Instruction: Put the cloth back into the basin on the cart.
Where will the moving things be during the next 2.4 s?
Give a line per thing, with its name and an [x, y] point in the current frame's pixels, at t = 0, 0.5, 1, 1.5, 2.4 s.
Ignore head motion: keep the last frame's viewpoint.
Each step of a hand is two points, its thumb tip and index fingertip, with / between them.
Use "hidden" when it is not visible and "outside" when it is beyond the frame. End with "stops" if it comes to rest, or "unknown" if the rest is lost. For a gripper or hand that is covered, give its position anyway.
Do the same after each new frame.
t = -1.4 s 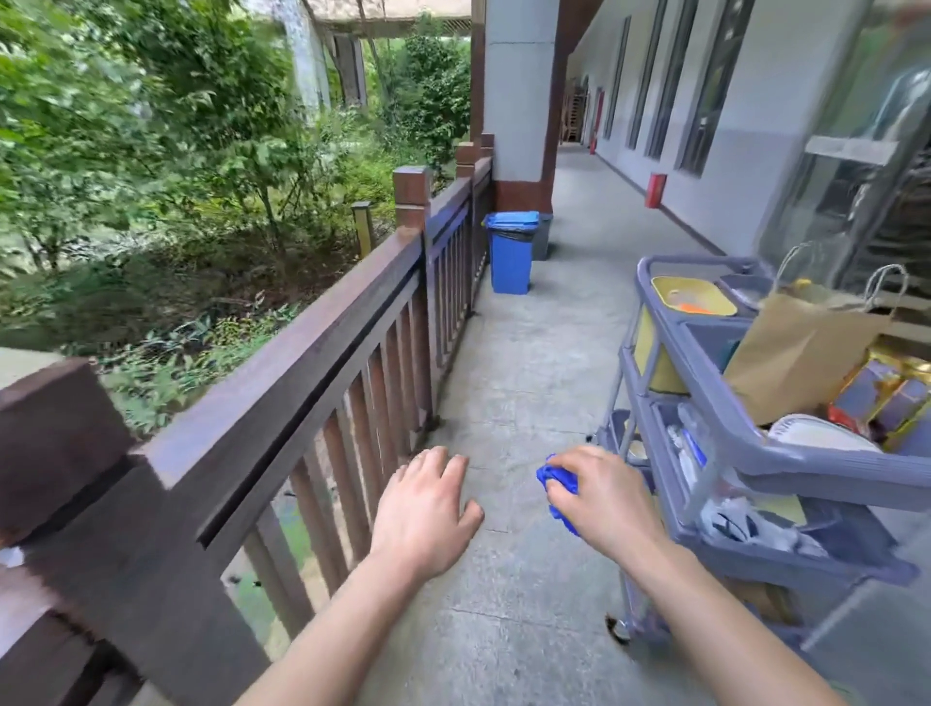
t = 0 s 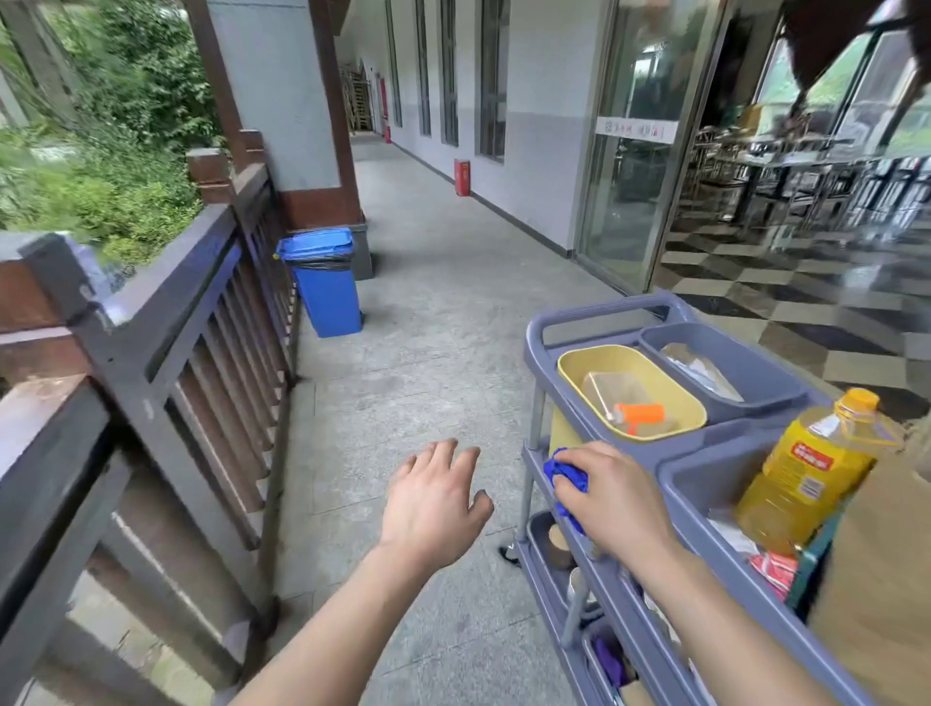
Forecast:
blue cloth: [567, 486] [579, 403] [649, 408] [678, 419] [651, 418]
left hand: [481, 491]/[473, 453] [519, 390]/[521, 372] [572, 370]/[584, 361] [607, 382]/[614, 380] [598, 395]/[599, 398]
right hand: [562, 475]/[554, 463] [576, 400]/[575, 390] [648, 404]/[660, 395] [677, 415]/[692, 409] [629, 417]/[672, 413]

